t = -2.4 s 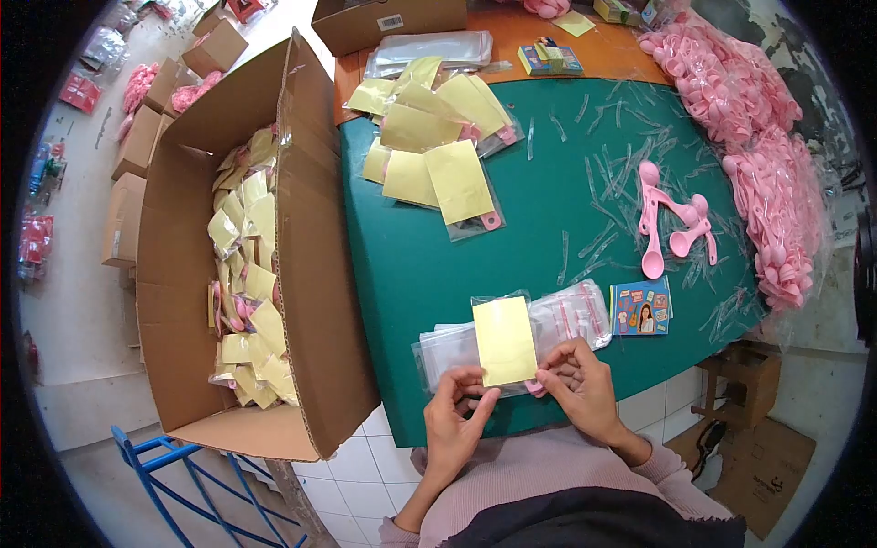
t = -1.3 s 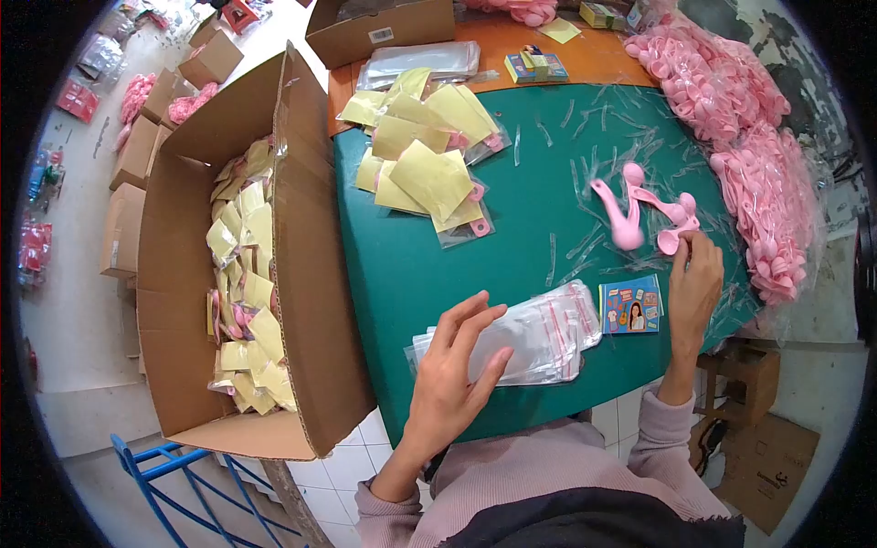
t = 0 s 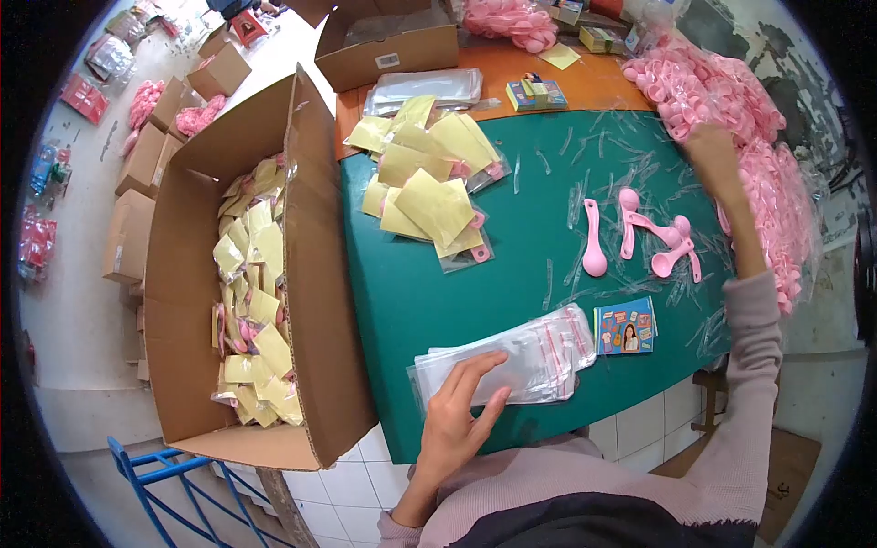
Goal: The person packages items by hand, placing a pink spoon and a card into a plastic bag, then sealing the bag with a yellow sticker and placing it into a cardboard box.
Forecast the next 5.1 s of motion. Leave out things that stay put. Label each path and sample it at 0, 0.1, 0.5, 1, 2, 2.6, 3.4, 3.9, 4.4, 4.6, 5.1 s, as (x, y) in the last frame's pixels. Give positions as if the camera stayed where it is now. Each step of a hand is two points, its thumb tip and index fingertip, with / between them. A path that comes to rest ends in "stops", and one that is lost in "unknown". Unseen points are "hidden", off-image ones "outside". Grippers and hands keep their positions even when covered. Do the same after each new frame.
pink plastic spoon: (593, 242) (593, 242) (593, 244) (654, 217) (592, 332) (585, 339) (551, 386) (531, 393) (437, 413) (420, 407) (483, 377)
clear plastic bag: hidden hidden hidden (534, 351) (517, 360) (513, 367) (525, 394) (516, 387) (421, 427) (401, 415) (479, 375)
right hand: (692, 154)/(682, 144) (634, 207)/(621, 194) (604, 220)/(594, 219) (677, 214)/(672, 198) (624, 300)/(621, 299) (613, 307)/(617, 302) (574, 348)/(580, 340) (708, 291)/(703, 277) (728, 240)/(716, 227) (690, 274)/(693, 244) (660, 318)/(664, 304)

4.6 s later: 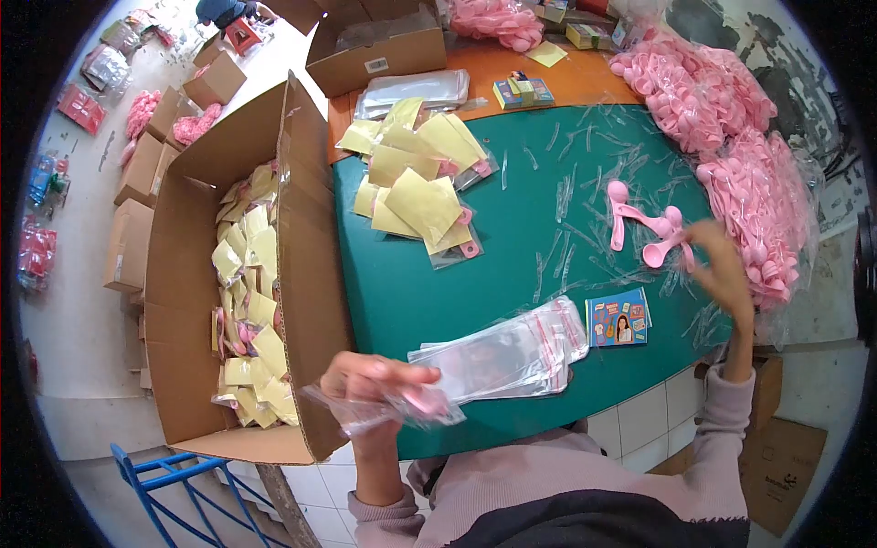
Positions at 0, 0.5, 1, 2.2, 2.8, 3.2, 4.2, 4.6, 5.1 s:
pink plastic spoon: (407, 396) (469, 363) hidden hidden hidden hidden hidden hidden hidden
clear plastic bag: (386, 403) (467, 366) (490, 369) (518, 372) (527, 367) (525, 377) (482, 362) (477, 351) (475, 358)
picture card with yellow back: (618, 319) (628, 321) (541, 336) (521, 370) (527, 368) (509, 360) (476, 343) (475, 335) (472, 346)
left hand: (367, 395)/(398, 377) (465, 334)/(482, 331) (487, 347)/(500, 342) (527, 364)/(534, 337) (528, 365)/(532, 336) (536, 374)/(513, 312) (492, 419)/(449, 365) (471, 424)/(447, 385) (468, 408)/(448, 368)
right hand: (681, 262)/(683, 232) (653, 308)/(656, 293) (595, 325)/(580, 301) (555, 367)/(549, 347) (560, 364)/(560, 350) (539, 381)/(537, 364) (499, 386)/(485, 352) (490, 425)/(483, 401) (484, 437)/(484, 423)

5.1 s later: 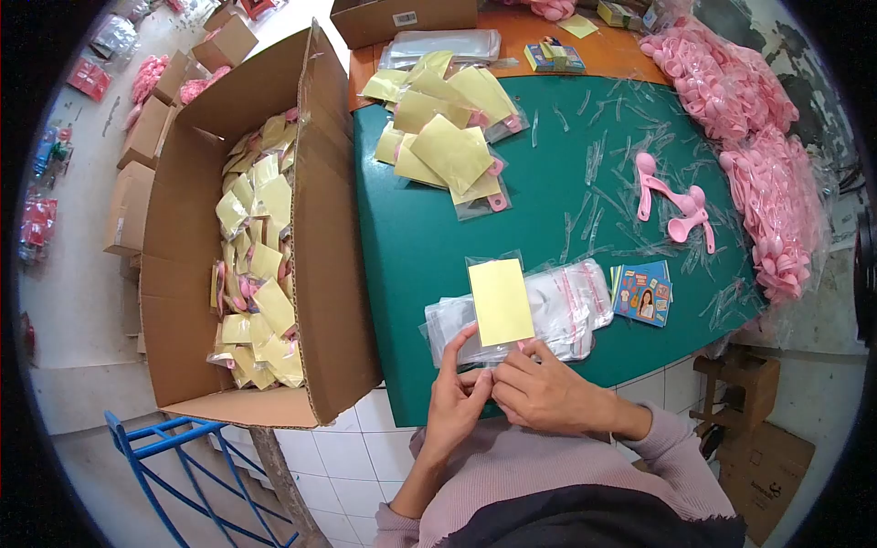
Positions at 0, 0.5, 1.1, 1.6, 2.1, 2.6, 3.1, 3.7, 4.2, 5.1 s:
pink plastic spoon: hidden (516, 335) (523, 342) (528, 349) (528, 352) (528, 353) (467, 253) (386, 132) stops
clear plastic bag: (502, 315) (500, 318) (499, 325) (507, 322) (505, 318) (504, 320) (445, 231) (369, 124) stops
picture card with yellow back: (500, 301) (499, 300) (495, 307) (503, 310) (503, 313) (502, 315) (442, 226) (365, 120) stops
pink plastic spoon: (645, 184) (645, 184) (645, 184) (645, 184) (645, 184) (645, 184) (645, 184) (662, 176) (622, 257) (512, 192)
left hand: (487, 371)/(468, 327) (498, 380)/(461, 337) (513, 398)/(469, 339) (506, 375)/(510, 356) (499, 376)/(489, 371) (493, 366)/(481, 358) (462, 248)/(435, 189) (468, 289)/(461, 244) (569, 282)/(593, 245) (526, 209)/(545, 196)
right hand: (504, 403)/(505, 389) (701, 206)/(699, 184) (534, 361)/(528, 346) (550, 365)/(553, 351) (544, 347)/(546, 348) (549, 343)/(550, 335) (611, 240)/(608, 214) (685, 187)/(689, 188) (653, 243)/(648, 243) (708, 250)/(700, 230)

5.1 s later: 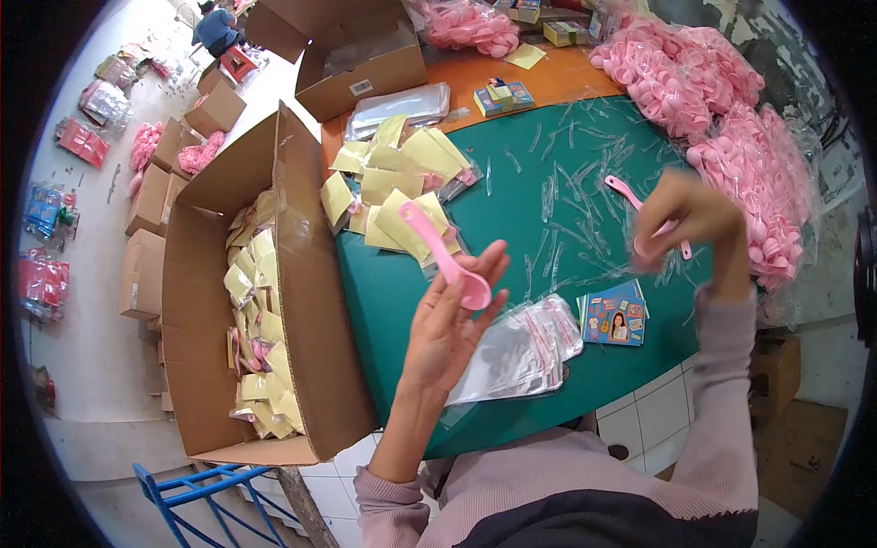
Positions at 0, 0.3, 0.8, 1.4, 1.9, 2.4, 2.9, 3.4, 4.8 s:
pink plastic spoon: (445, 258) (456, 290) (569, 347) (552, 324) (518, 363) (468, 404) (467, 405) (472, 408) (486, 396)
clear plastic bag: hidden (504, 354) (497, 348) (484, 355) (499, 382) (478, 389) (479, 391) (483, 400) (494, 394)
picture card with yellow back: (614, 319) (614, 319) (614, 319) (614, 319) (614, 319) (612, 316) (628, 311) (537, 368) (542, 354)
left hand: (455, 273)/(473, 257) (461, 305)/(481, 300) (521, 363)/(514, 332) (483, 349)/(471, 329) (501, 368)/(504, 334) (475, 366)/(503, 361) (476, 366)/(503, 360) (483, 374)/(501, 376) (490, 370)/(509, 376)
right hand: (655, 270)/(645, 251) (686, 77)/(658, 52) (592, 359)/(586, 325) (590, 306)/(606, 288) (541, 337)/(556, 312) (608, 336)/(618, 297) (651, 302)/(652, 291) (568, 339)/(546, 323) (571, 338)/(555, 318)

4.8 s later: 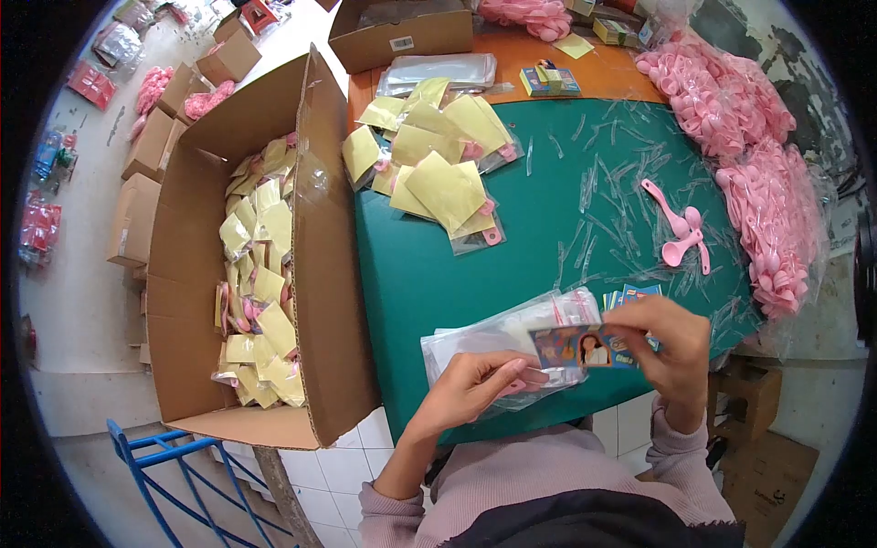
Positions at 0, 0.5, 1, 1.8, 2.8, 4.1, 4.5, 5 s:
pink plastic spoon: (513, 386) (513, 393) (525, 410) (540, 397) hidden (512, 375) (540, 382) (545, 395)
clear plastic bag: (523, 385) (525, 389) (544, 403) (545, 385) (497, 352) (498, 355) (522, 363) (525, 359)
picture card with yellow back: (582, 348) (569, 368) (550, 400) (541, 379) (497, 332) (495, 336) (516, 348) (523, 356)
left hand: (521, 359)/(537, 366) (526, 373)/(531, 381) (542, 388)/(545, 337) (499, 406)/(502, 343) (483, 409)/(505, 394) (486, 411)/(490, 392) (492, 419)/(473, 387) (512, 424)/(506, 413)
right hand: (618, 335)/(610, 313) (606, 355)/(589, 337) (561, 385)/(556, 365) (571, 370)/(580, 367) (517, 356)/(515, 322) (683, 260)/(683, 230) (545, 400)/(545, 387) (550, 394)/(551, 394)

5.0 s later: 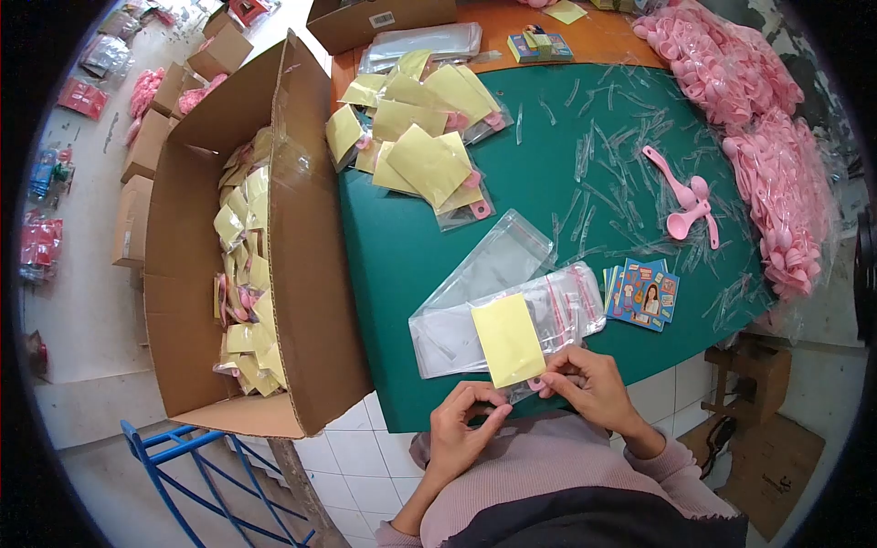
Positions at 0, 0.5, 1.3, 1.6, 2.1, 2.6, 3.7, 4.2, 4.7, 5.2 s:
pink plastic spoon: (534, 382) (534, 382) (465, 227) stops
clear plastic bag: (510, 344) (509, 344) (426, 236) stops
picture card with yellow back: (508, 340) (508, 340) (421, 235) stops
pink plastic spoon: (685, 219) (685, 219) (686, 222) (685, 213) (727, 186) (752, 145) (591, 300) (590, 328) (568, 346) (515, 376)
clear plastic bag: (486, 269) (486, 269) (486, 269) (507, 257) (504, 289) (506, 293) (469, 312) (499, 347) (531, 361) (522, 385)
left hand: (506, 409)/(499, 397) (497, 401)/(491, 385) (480, 286)/(462, 247) (492, 280)/(482, 243) (515, 332)/(520, 307) (521, 310)/(521, 267) (497, 347)/(486, 323) (525, 365)/(527, 321) (535, 362)/(536, 311) (520, 364)/(532, 365)
right hand: (545, 379)/(546, 378) (547, 373)/(550, 363) (704, 224)/(700, 210) (709, 217)/(707, 204) (754, 183)/(749, 175) (776, 146)/(774, 137) (631, 278)/(653, 265) (629, 297)/(656, 281) (587, 321)/(621, 300) (575, 428)/(554, 351)

